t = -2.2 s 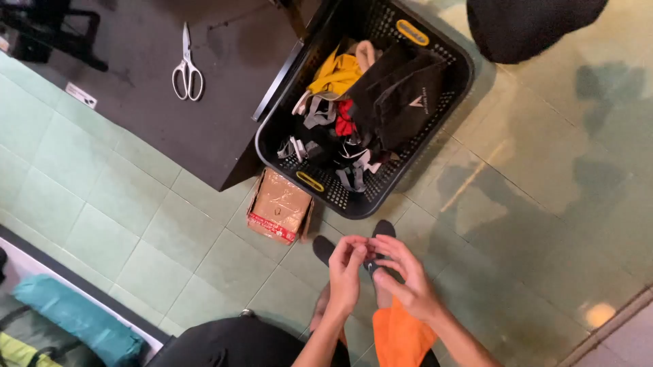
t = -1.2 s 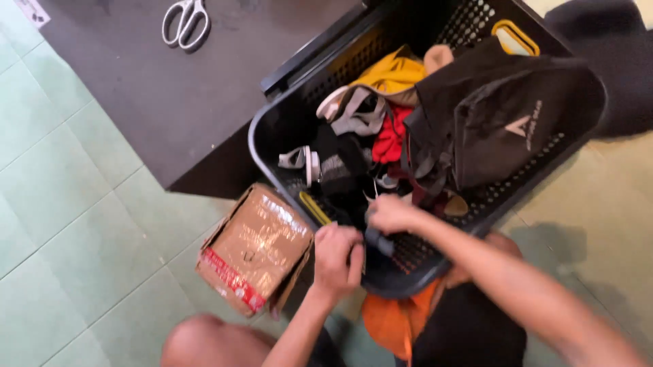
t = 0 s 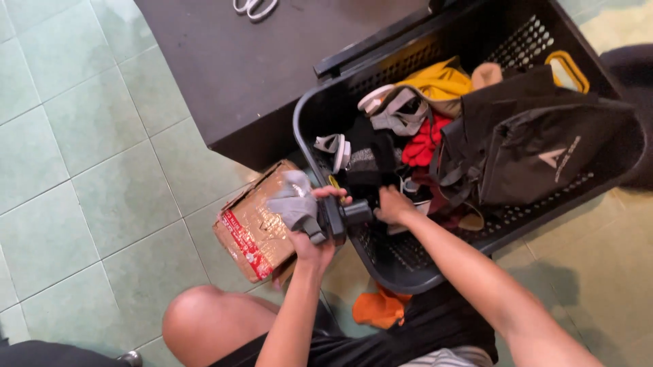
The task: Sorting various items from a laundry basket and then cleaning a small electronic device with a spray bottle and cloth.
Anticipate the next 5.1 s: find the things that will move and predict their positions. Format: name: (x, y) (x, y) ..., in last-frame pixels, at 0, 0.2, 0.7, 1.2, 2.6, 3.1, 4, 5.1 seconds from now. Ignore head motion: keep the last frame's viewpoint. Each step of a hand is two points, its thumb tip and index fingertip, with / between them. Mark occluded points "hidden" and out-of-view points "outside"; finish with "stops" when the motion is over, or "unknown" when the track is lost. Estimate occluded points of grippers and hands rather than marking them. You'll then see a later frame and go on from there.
headlamp with grey strap: (314, 212) (314, 210) (329, 214) (392, 199) (391, 215) stops
white-framed sunglasses: hidden hidden (403, 209) (470, 202) (296, 159) (260, 85) (273, 82) (273, 82)
grey-framed sunglasses: (326, 144) (326, 144) (326, 144) (326, 144) (335, 146) (367, 172) (285, 143) (222, 95)
red gloves: (424, 141) (424, 141) (424, 141) (424, 141) (424, 141) (424, 141) (424, 141) (445, 134)
black Altitude Gear bag: (536, 148) (536, 148) (536, 148) (536, 148) (536, 148) (536, 148) (536, 148) (570, 130)
left hand: (301, 204)/(326, 192) (292, 203)/(323, 191) (308, 204)/(343, 193) (410, 213)/(394, 221) (296, 150)/(286, 146) (246, 72)/(246, 76) (256, 151)/(266, 154) (351, 188)/(350, 172)
right hand: (375, 211)/(382, 195) (394, 187)/(400, 173) (398, 194)/(401, 181) (496, 202)/(480, 186) (333, 165)/(335, 145) (400, 179)/(399, 161) (362, 192)/(362, 171) (440, 135)/(430, 130)

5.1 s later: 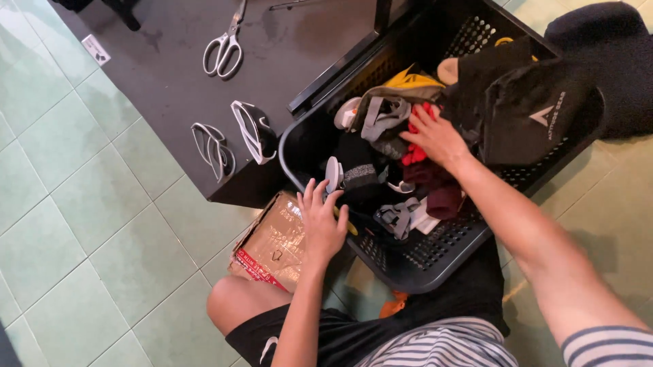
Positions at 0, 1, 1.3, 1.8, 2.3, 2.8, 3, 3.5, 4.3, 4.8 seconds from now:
white-framed sunglasses: (400, 186) (386, 201) (373, 207) (213, 139) (219, 125) stops
black socks with grey band: (359, 170) (359, 170) (359, 170) (359, 170) (353, 171) (406, 89) (438, 59) (434, 102) (428, 86) (428, 86)
red gloves: (418, 138) (392, 148) (392, 148) (392, 148) (392, 148) (392, 148) (392, 148) (392, 148) (379, 149) (383, 147)
black Altitude Gear bag: (525, 110) (492, 128) stops
yellow and khaki hat: (408, 84) (408, 84) (408, 84) (408, 84) (408, 84) (389, 66) (381, 74) (357, 102) stops
left hand: (346, 207)/(342, 193) (345, 204)/(341, 189) (393, 237)/(371, 189) (248, 139)/(197, 130) (293, 155)/(271, 141) (328, 190)/(321, 179) stops
right hand: (418, 137)/(407, 134) (398, 212)/(401, 205) (374, 216)/(376, 208) (384, 191)/(384, 171) (371, 199)/(344, 171) (422, 86)/(420, 81) (520, 3)/outside (449, 120)/(447, 69) (390, 158)/(387, 128) (385, 121)/(385, 115)

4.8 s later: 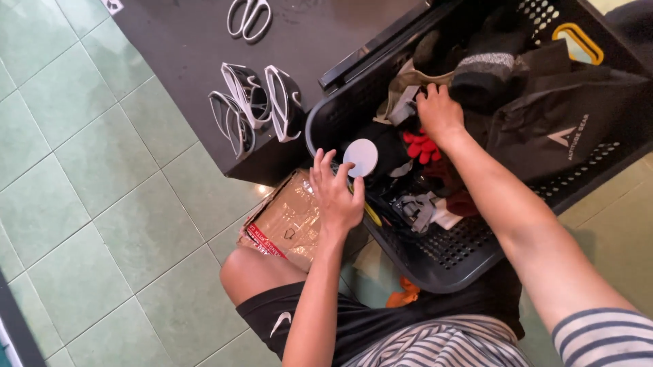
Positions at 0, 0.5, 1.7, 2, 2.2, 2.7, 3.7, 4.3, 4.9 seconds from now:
black sunglasses: hidden (402, 174) (344, 159) (231, 112) (229, 98) (244, 112) stops
white slim sunglasses: hidden hidden hidden hidden hidden hidden (365, 196) (261, 71) (310, 48)
left hand: (360, 179)/(354, 169) (361, 178)/(356, 168) (374, 172)/(346, 157) (260, 118)/(248, 116) (239, 95)/(217, 99) (279, 165)/(262, 158) (358, 197)/(341, 173) (267, 56)/(238, 65) (376, 184)/(364, 169)
right hand: (424, 108)/(425, 101) (413, 192)/(412, 179) (371, 188)/(371, 150) (388, 189)/(387, 166) (416, 186)/(412, 168) (397, 193)/(396, 193) (399, 180)/(391, 180) (420, 184)/(419, 179) (399, 205)/(407, 191)

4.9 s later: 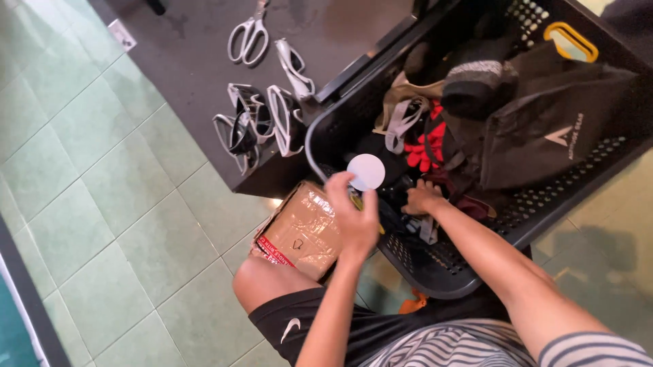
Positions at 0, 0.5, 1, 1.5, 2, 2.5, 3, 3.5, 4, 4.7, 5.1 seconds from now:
mirrored sunglasses: hidden hidden (390, 188) (260, 89) (279, 122) stops
black shield sunglasses: hidden hidden hidden hidden hidden hidden (424, 188) (263, 95) (252, 85) (246, 82) (246, 82)
black thin-armed sunglasses: hidden hidden hidden hidden hidden hidden (416, 211) (241, 121) (221, 83) (313, 239) (319, 249)
left hand: (367, 190)/(354, 176) (379, 192)/(374, 182) (406, 197)/(398, 186) (274, 102)/(251, 100) (372, 186)/(365, 176) (379, 193)/(372, 186) (443, 234)/(407, 177) (268, 111)/(248, 110) (229, 69)/(218, 100) (302, 209)/(278, 206) (311, 229)/(308, 225)
right hand: (401, 209)/(410, 195) (416, 212)/(412, 191) (399, 201)/(403, 179) (434, 188)/(427, 172) (426, 184)/(421, 172) (431, 187)/(430, 187) (414, 192)/(427, 191) (392, 192)/(387, 167) (416, 189)/(413, 178) (398, 210)/(396, 198) (398, 213)/(396, 199)

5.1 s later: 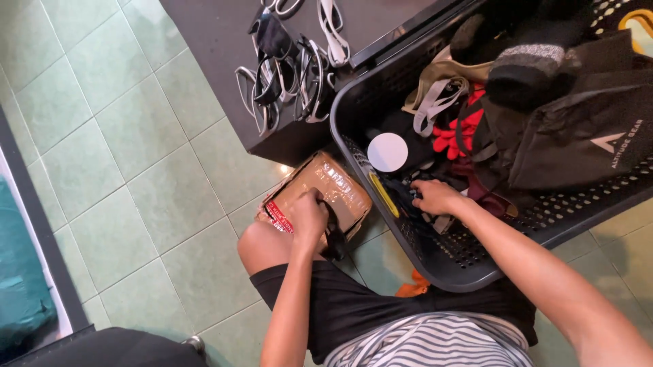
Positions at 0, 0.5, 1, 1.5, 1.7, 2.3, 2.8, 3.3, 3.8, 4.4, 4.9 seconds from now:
black thin-armed sunglasses: (329, 226) (280, 72) (319, 71) stops
black socks with grey band: (529, 61) (529, 61) (529, 61) (529, 61) (529, 61) (568, 42) (538, 43) (543, 35) (550, 16) (537, 25) (532, 26)
red gloves: (460, 129) (460, 129) (460, 129) (460, 129) (460, 129) (494, 111) (496, 111) (490, 80) (516, 38) (505, 48) (502, 41)
maroon socks: (482, 192) (482, 192) (482, 192) (482, 192) (482, 192) (482, 192) (505, 174) (497, 121) (529, 77) (531, 92) (550, 76)
black Altitude Gear bag: (590, 131) (590, 131) (590, 131) (590, 131) (590, 131) outside outside outside outside outside outside
left hand: (322, 204)/(320, 200) (251, 87)/(244, 97) (310, 143)/(309, 149) (390, 171)/(379, 154) (390, 170)/(379, 155) (390, 175)/(380, 164) (486, 181)/(479, 159) (479, 107)/(474, 96) (512, 64)/(496, 65) (443, 130)/(442, 129) (451, 143)/(450, 138)
right hand: (414, 201)/(413, 187) (414, 199)/(414, 185) (430, 185)/(427, 177) (457, 162)/(446, 140) (451, 175)/(441, 158) (512, 133)/(511, 126) (526, 130)/(519, 129) (526, 134)/(513, 108) (516, 107)/(522, 59) (533, 87)/(526, 74) (550, 72)/(541, 61)

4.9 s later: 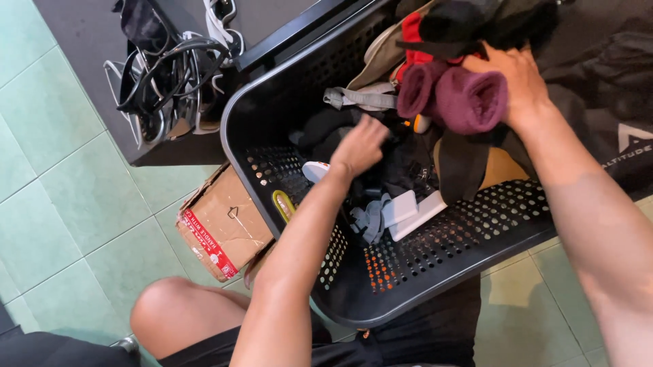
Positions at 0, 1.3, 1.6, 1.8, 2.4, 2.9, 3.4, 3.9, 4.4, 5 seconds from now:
dark sunglasses: hidden (397, 175) (288, 119) (177, 26) outside outside stops
black socks with grey band: (454, 24) (435, 38) (435, 38) (435, 38) (435, 38) (445, 30) (483, 116) (474, 149) (462, 196) (462, 196)
red gloves: (413, 43) (399, 90) (399, 90) (399, 90) (399, 90) (386, 112) (431, 191) (408, 160) (385, 127) hidden
maroon socks: (457, 97) (379, 171) (379, 171) (379, 171) (379, 171) (379, 171) (379, 171) hidden hidden hidden
black Altitude Gear bag: (602, 107) (587, 110) (575, 109) (571, 111) (561, 116) (561, 116) (571, 126) stops
yellow and khaki hat: (382, 53) (382, 53) (382, 53) (382, 53) (382, 53) (382, 53) (407, 115) (416, 208) (408, 208) (403, 202)
left hand: (376, 152)/(377, 145) (380, 192)/(394, 162) (300, 156)/(297, 120) (191, 30)/(179, 3) outside (353, 132)/(342, 103) (373, 147)/(362, 94) (432, 176)/(411, 159) (357, 145)/(352, 140) (389, 262)/(398, 243)
right hand: (473, 82)/(465, 68) (444, 125)/(456, 101) (435, 127)/(445, 103) (423, 134)/(434, 109) (419, 138)/(416, 111) (382, 90)/(389, 31) (451, 172)/(450, 162) (444, 242)/(434, 226) (365, 176)/(381, 159) (378, 186)/(369, 128)

